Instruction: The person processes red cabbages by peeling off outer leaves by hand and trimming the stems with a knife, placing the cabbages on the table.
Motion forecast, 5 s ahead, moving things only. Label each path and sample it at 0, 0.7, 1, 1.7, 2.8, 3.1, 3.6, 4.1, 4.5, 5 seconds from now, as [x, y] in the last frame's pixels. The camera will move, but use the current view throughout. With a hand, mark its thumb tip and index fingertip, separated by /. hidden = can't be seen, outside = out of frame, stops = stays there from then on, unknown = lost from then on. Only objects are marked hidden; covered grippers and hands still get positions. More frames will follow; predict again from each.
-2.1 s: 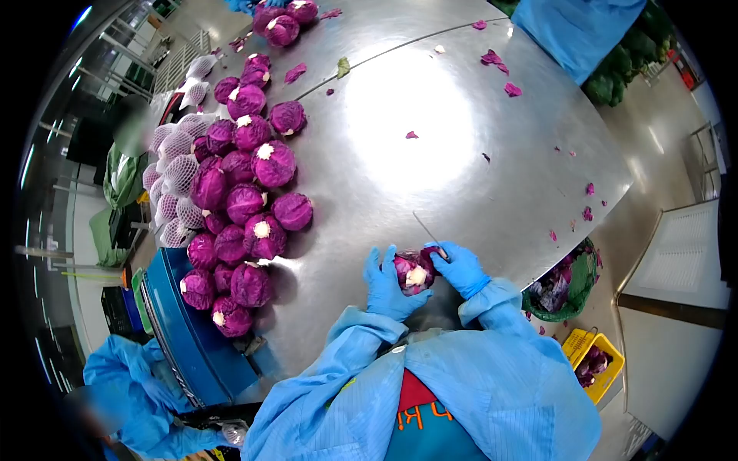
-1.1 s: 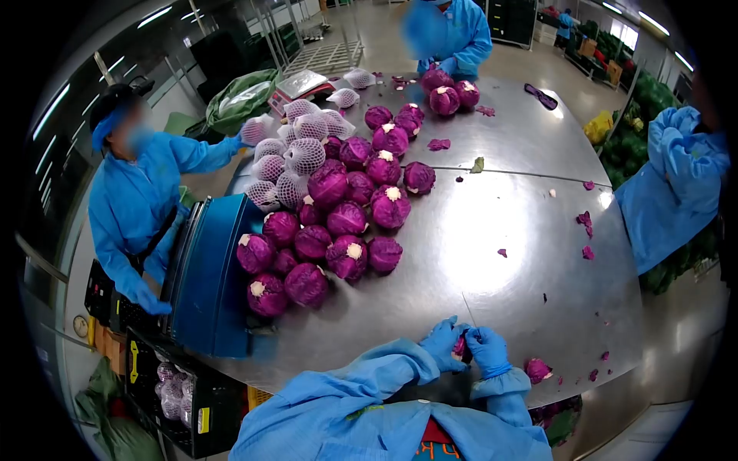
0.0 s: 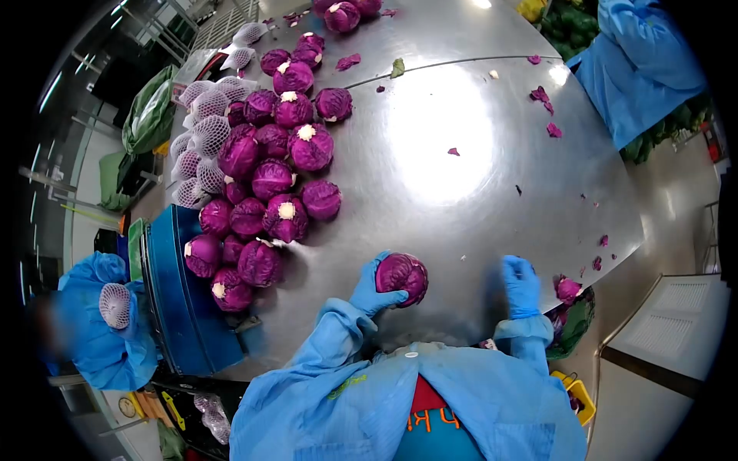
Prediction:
red cabbage: [401, 279] [403, 275] [400, 282] [412, 281] [427, 274] [425, 270] [426, 266] [430, 271] [418, 275] [404, 287]
curved knife: hidden hidden [441, 228] [442, 247] [434, 268] [432, 274] [430, 254] [443, 244] [453, 236] [510, 232]
purple cabbage leaf: hidden hidden [427, 259] [521, 274] stops
purple cabbage leaf: hidden hidden hidden hidden hidden hidden hidden [448, 255] [445, 259] [498, 253]
left hand: [405, 296]/[388, 257] [411, 283]/[390, 249] [404, 303]/[392, 261] [411, 281]/[416, 266] [436, 296]/[420, 253] [438, 292]/[410, 246] [442, 284]/[413, 248] [446, 288]/[410, 253] [428, 298]/[404, 252] [409, 315]/[397, 263]
right hand: [503, 265]/[509, 258] [423, 261]/[418, 252] [439, 252]/[446, 258] [427, 275]/[433, 262] [453, 283]/[453, 296] [440, 288]/[444, 297] [437, 264]/[447, 285] [450, 250]/[449, 268] [448, 252]/[445, 249] [501, 249]/[523, 236]

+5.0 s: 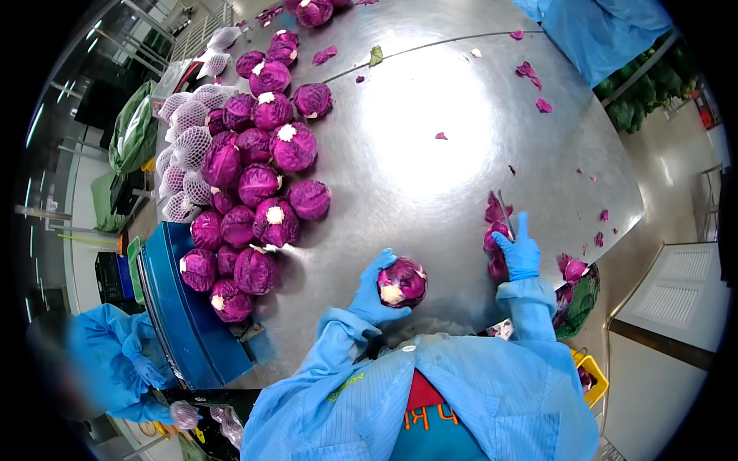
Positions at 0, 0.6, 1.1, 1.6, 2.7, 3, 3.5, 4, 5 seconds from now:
red cabbage: [401, 282] [398, 281] [391, 283] [394, 278] [395, 276] [398, 270] [402, 265] stops
curved knife: [506, 216] [424, 262] [458, 209] [407, 265] [439, 240] [438, 240] [408, 240] [410, 253] [430, 240]
left hand: [409, 310]/[392, 259] [413, 288]/[375, 256] [397, 291]/[378, 258] [400, 281]/[390, 252] [363, 271]/[397, 250] [374, 266]/[394, 247] [419, 278]/[384, 240] [423, 285]/[393, 241] [410, 288]/[392, 238]
right hand: [498, 233]/[520, 217] [414, 268]/[418, 262] [452, 242]/[455, 224] [423, 283]/[418, 265] [432, 259]/[423, 255] [425, 269]/[423, 243] [413, 272]/[415, 249] [422, 262]/[412, 244] [421, 244]/[419, 235]

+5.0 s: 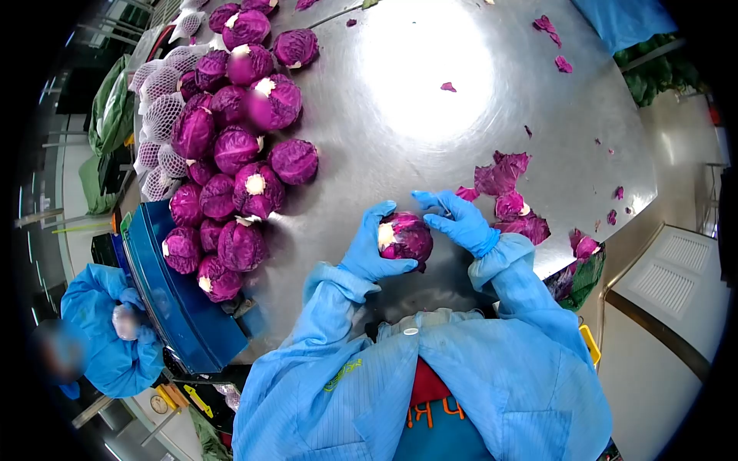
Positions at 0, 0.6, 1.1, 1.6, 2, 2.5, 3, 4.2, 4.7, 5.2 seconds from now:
red cabbage: [405, 240] [405, 245] [405, 245] [411, 242] [410, 238] [406, 241] [419, 237] [374, 247] [376, 247] [386, 244]
curved knife: [436, 211] [420, 211] [406, 211] [456, 233] [433, 215] [539, 192] [453, 230] hidden [402, 206] [402, 206]
left hand: [413, 267]/[391, 207] [412, 267]/[393, 209] [414, 260]/[392, 211] [420, 270]/[399, 209] [418, 267]/[400, 207] [416, 262]/[390, 209] [430, 263]/[406, 206] [372, 263]/[354, 224] [388, 271]/[355, 222] [403, 268]/[360, 220]
right hand: [426, 216]/[423, 205] [423, 230]/[421, 221] [426, 233]/[426, 223] [442, 228]/[446, 222] [436, 238]/[425, 218] [514, 205]/[516, 194] [437, 236]/[441, 230] [456, 231]/[456, 210] [395, 246]/[399, 220] [408, 230]/[415, 221]

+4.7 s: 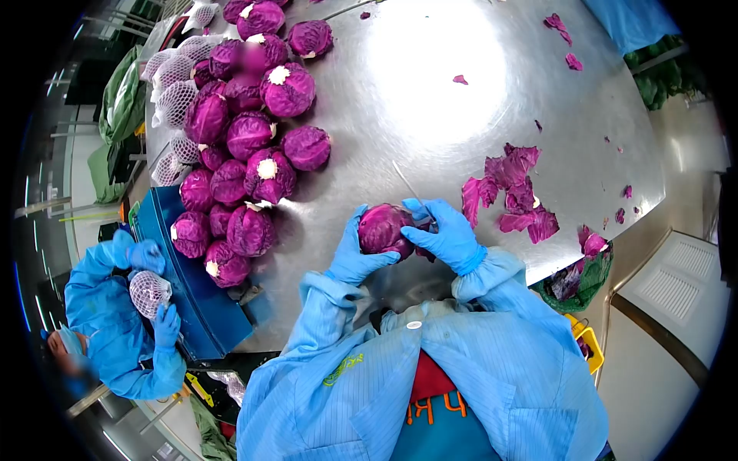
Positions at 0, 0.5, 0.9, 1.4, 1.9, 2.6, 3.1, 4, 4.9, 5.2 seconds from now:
red cabbage: [386, 233] [397, 230] [379, 234] [392, 235] [441, 225] [428, 222] [432, 237] [448, 239] [462, 247] [464, 248]
curved knife: [413, 192] [413, 192] [543, 169] [510, 173] [469, 179] [457, 183] [475, 215] [458, 236] stops
left hand: [398, 257]/[366, 209] [412, 255]/[371, 206] [340, 229]/[370, 216] [365, 244]/[378, 208] [441, 252]/[436, 195] [363, 224]/[368, 228] [443, 261]/[407, 210] [459, 270]/[420, 209] [461, 273]/[445, 216] [461, 268]/[452, 219]
right hand: [405, 231]/[410, 207] [419, 216]/[425, 208] [526, 190]/[541, 173] [492, 186]/[494, 173] [453, 210]/[456, 177] [441, 216]/[447, 184] [451, 241]/[457, 214] [468, 252]/[480, 255] [506, 191]/[500, 204] [466, 247]/[459, 232]

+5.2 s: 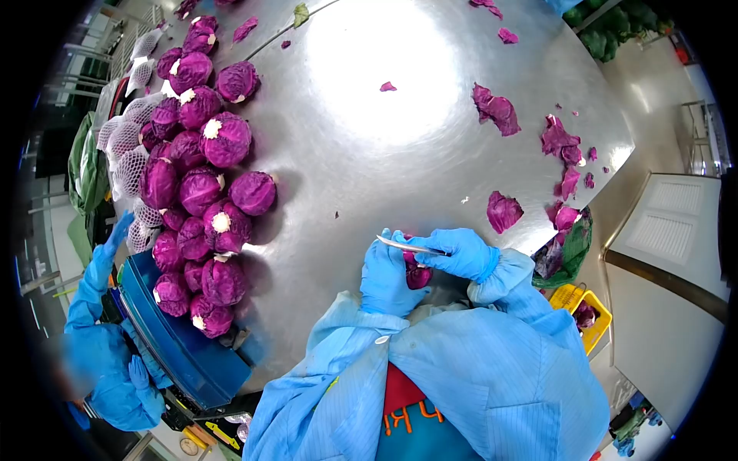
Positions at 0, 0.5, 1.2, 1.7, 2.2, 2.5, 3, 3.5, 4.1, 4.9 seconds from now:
red cabbage: [414, 264] [385, 254] [293, 296] [365, 269] [300, 236] [160, 243] [156, 236] stops
curved knife: [413, 248] [465, 245] [416, 220] [415, 243] [418, 227] [419, 221] [416, 224] outside [425, 62] outside
red cabbage: hidden hidden hidden hidden outside outside outside outside outside [289, 37]
left hand: [423, 280]/[400, 235] [395, 268]/[367, 233] [277, 273]/[309, 266] [351, 303]/[288, 225] [269, 249]/[278, 210] [166, 238]/[145, 243] [154, 228]/[133, 246] [282, 228]/[273, 172] [489, 371]/[545, 347] [278, 59]/[266, 56]
right hand: [419, 260]/[411, 245] [446, 255]/[451, 253] [428, 234]/[429, 201] [402, 279]/[355, 221] [329, 274]/[322, 189] [428, 228]/[430, 185] [433, 248]/[442, 235] [316, 20]/[329, 11] [416, 76]/[415, 82] outside

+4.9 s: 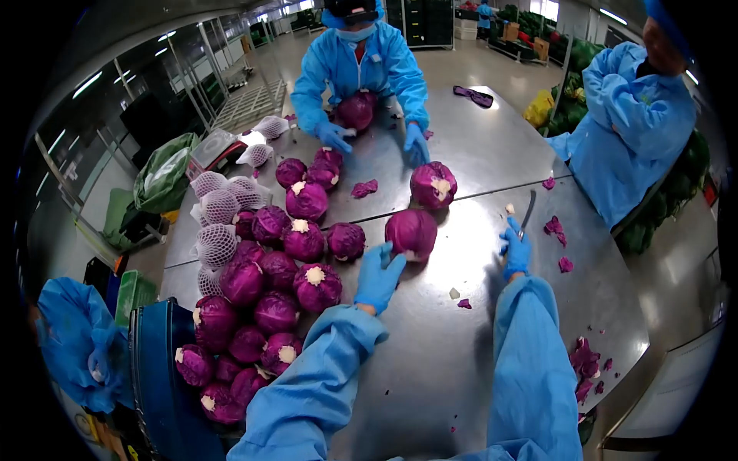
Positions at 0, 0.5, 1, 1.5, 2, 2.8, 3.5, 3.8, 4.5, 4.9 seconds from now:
curved knife: [527, 217] [430, 179] [422, 234] [538, 341] [506, 368] [436, 415] [442, 426] [443, 416] [470, 418] [464, 402]
red cabbage: [411, 234] [424, 276] [418, 391] [415, 442] [423, 432] [399, 439] [436, 429] [439, 427] [435, 431] [447, 427]
red cabbage: [432, 186] [432, 222] [421, 254] [411, 247] stops
left hand: [404, 260]/[391, 247] [433, 300]/[423, 247] [422, 377]/[424, 367] [419, 420]/[391, 399] [428, 445]/[402, 395] [415, 447]/[371, 411] [442, 445]/[407, 394] [449, 440]/[418, 398] [453, 439]/[416, 399] [460, 435]/[438, 396]
right hand: [505, 231]/[509, 220] [431, 196]/[425, 195] [428, 257]/[428, 233] [524, 339]/[522, 326] [505, 435]/[511, 424] [433, 434]/[432, 419] [451, 442]/[459, 443] [454, 432]/[461, 433] [456, 423]/[463, 411] [459, 415]/[459, 405]

